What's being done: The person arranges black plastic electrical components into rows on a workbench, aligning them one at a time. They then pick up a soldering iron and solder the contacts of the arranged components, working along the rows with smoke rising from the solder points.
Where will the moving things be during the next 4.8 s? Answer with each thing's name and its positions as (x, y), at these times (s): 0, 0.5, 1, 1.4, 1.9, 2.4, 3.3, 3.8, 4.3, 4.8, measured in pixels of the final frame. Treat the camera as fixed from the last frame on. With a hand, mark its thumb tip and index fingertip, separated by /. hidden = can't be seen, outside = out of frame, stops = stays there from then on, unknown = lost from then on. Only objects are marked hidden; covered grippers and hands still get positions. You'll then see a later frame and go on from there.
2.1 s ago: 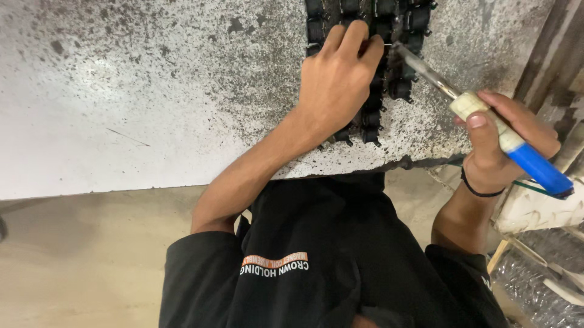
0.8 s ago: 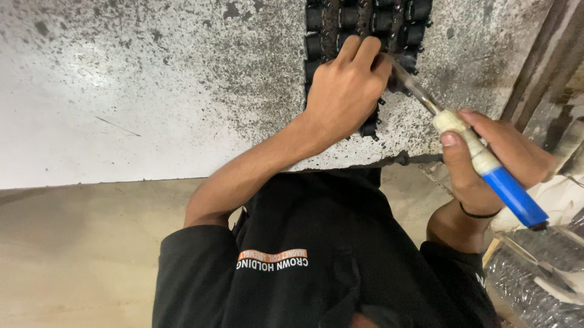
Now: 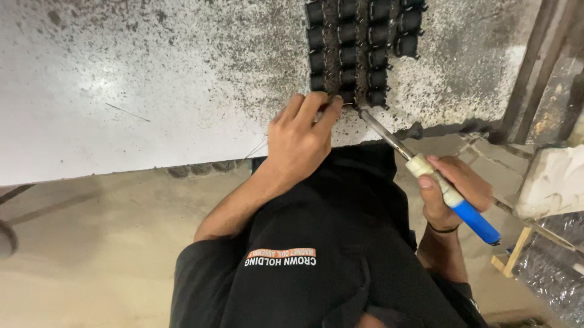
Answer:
soldering iron with blue and cream handle: (429, 175) (436, 177) (426, 177) (444, 158) (431, 160) (464, 132) (445, 133) (460, 135) (453, 134) (473, 115)
thin solder wire: (347, 104) (356, 109) (358, 102) (351, 86) (361, 89) (344, 106) (360, 65) (356, 53) (362, 66) (375, 22)
left hand: (323, 117)/(337, 98) (339, 125)/(348, 106) (345, 119)/(357, 100) (331, 98)/(348, 71) (346, 104)/(352, 91) (329, 102)/(329, 91) (343, 81)/(357, 60) (334, 64)/(346, 44) (343, 83)/(353, 71) (338, 45)/(352, 23)
right hand: (423, 178)/(436, 161) (427, 174)/(441, 158) (410, 171)/(426, 154) (442, 162)/(454, 143) (417, 156)/(434, 137) (470, 137)/(483, 120) (425, 142)/(441, 113) (459, 133)/(468, 112) (443, 128)/(459, 112) (478, 116)/(506, 101)

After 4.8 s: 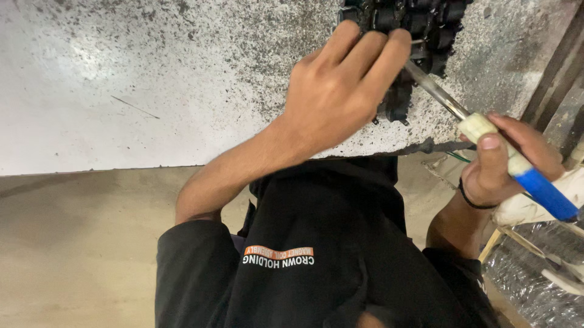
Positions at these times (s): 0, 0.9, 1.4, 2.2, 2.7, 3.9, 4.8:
soldering iron with blue and cream handle: (488, 138) (466, 135) (491, 111) (497, 103) (492, 91) (506, 57) (519, 27)
thin solder wire: (414, 42) (396, 51) outside (398, 27) (397, 11) outside outside
left hand: (371, 59)/(391, 40) (371, 72)/(379, 63) (371, 30)/outside (371, 56)/(390, 28) (366, 25)/(381, 4) (375, 3)/outside outside
right hand: (493, 141)/(522, 129) (447, 131)/(468, 109) (494, 116)/(520, 96) (473, 100)/(496, 78) (495, 89)/(514, 76) (498, 53)/(523, 31) (517, 27)/(547, 1)

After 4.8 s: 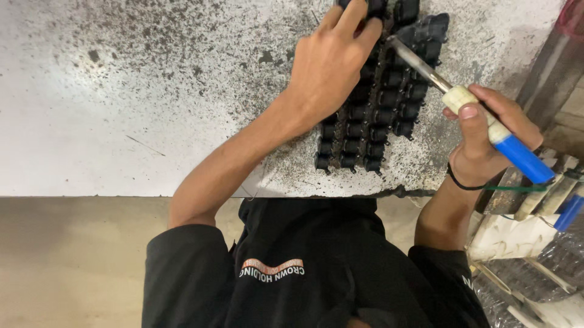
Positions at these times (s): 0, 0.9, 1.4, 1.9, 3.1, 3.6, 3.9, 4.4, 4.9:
soldering iron with blue and cream handle: (470, 109) (466, 106) (477, 105) (485, 78) (486, 69) (492, 66) (488, 102) (477, 95) (453, 72)
thin solder wire: (384, 35) (392, 37) (385, 33) hidden (402, 0) outside (391, 0) (376, 3) (360, 5)
left hand: (362, 34)/(377, 14) (369, 51)/(377, 39) (355, 54)/(364, 36) outside (381, 16)/(386, 1) (379, 8)/outside (379, 9)/outside (318, 4)/outside (338, 18)/outside
right hand: (468, 110)/(490, 93) (456, 107)/(469, 83) (466, 98)/(482, 84) (485, 72)/(494, 58) (480, 60)/(496, 44) (482, 58)/(499, 40) (494, 98)/(499, 80) (476, 91)/(494, 71) (448, 65)/(458, 48)

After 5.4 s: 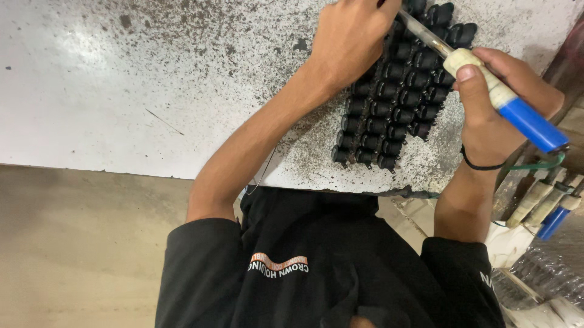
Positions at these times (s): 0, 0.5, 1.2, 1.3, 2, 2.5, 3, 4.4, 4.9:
soldering iron with blue and cream handle: (477, 77) (470, 102) (467, 99) (466, 99) (480, 113) (457, 124) (456, 126) (450, 149) (443, 148)
thin solder wire: (399, 7) (373, 18) (390, 32) (390, 32) (366, 27) (382, 53) (383, 53) (377, 76) (380, 72)
left hand: (374, 23)/outside (350, 35)/(365, 18) (369, 39)/(375, 29) (369, 38)/(376, 28) (348, 42)/(360, 30) (362, 61)/(371, 49) (365, 59)/(371, 49) (356, 82)/(366, 73) (358, 81)/(368, 72)
right hand: (465, 71)/(481, 58) (476, 96)/(487, 78) (456, 93)/(466, 80) (457, 91)/(469, 76) (479, 111)/(494, 92) (451, 118)/(462, 102) (452, 118)/(463, 103) (446, 140)/(455, 128) (432, 137)/(450, 123)

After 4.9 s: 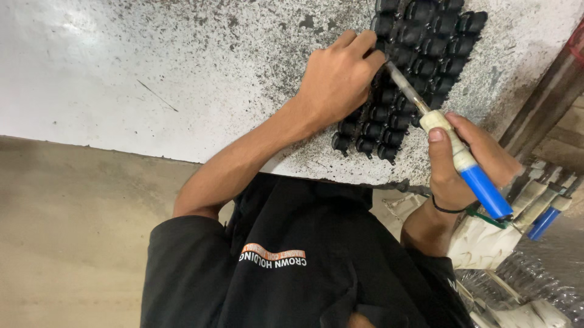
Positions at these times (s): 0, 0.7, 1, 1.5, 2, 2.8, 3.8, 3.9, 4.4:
soldering iron with blue and cream handle: (447, 138) (466, 147) (435, 161) (434, 161) (446, 165) (415, 181) (417, 195) (410, 198) (424, 194)
thin solder wire: (385, 60) (373, 41) (369, 77) (378, 84) (355, 75) (369, 101) (363, 119) (363, 117) (342, 112)
left hand: (361, 69)/(372, 60) (361, 53)/(359, 49) (345, 83)/(358, 73) (359, 90)/(366, 83) (339, 89)/(350, 78) (353, 114)/(360, 101) (345, 130)/(353, 119) (346, 129)/(354, 119) (331, 124)/(338, 114)
right hand: (437, 126)/(455, 113) (465, 141)/(476, 124) (435, 160)/(446, 142) (426, 153)/(443, 137) (445, 163)/(453, 146) (406, 172)/(423, 156) (409, 189)/(423, 175) (400, 188)/(416, 174) (419, 195)/(429, 175)

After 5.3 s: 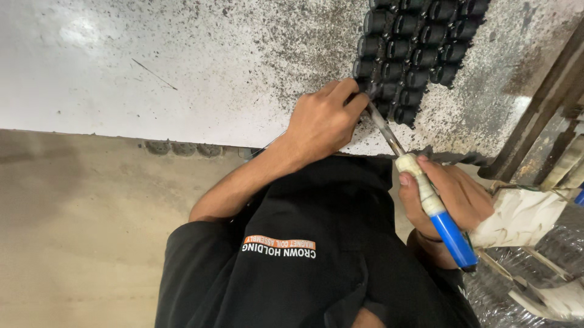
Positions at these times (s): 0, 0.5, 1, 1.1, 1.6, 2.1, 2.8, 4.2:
soldering iron with blue and cream handle: (418, 180) (423, 195) (412, 198) (409, 199) (450, 194) (507, 202) (556, 140) (556, 140)
thin solder wire: (368, 97) (353, 119) (358, 119) (359, 118) (338, 140) (413, 209) (406, 203) hidden
soldering iron with cream handle: hidden hidden hidden hidden hidden (549, 148) (548, 138) (439, 121)
left hand: (354, 110)/(362, 99) (335, 128)/(349, 116) (346, 131)/(354, 119) (347, 131)/(354, 120) (320, 140)/(331, 132) (404, 206)/(415, 205) (397, 200)/(407, 200) (276, 144)/(290, 148)
right hand: (406, 173)/(423, 158) (417, 190)/(431, 175) (403, 193)/(419, 179) (399, 191)/(416, 179) (444, 190)/(451, 171) (518, 217)/(512, 192) (523, 149)/(540, 152) (455, 134)/(444, 121)

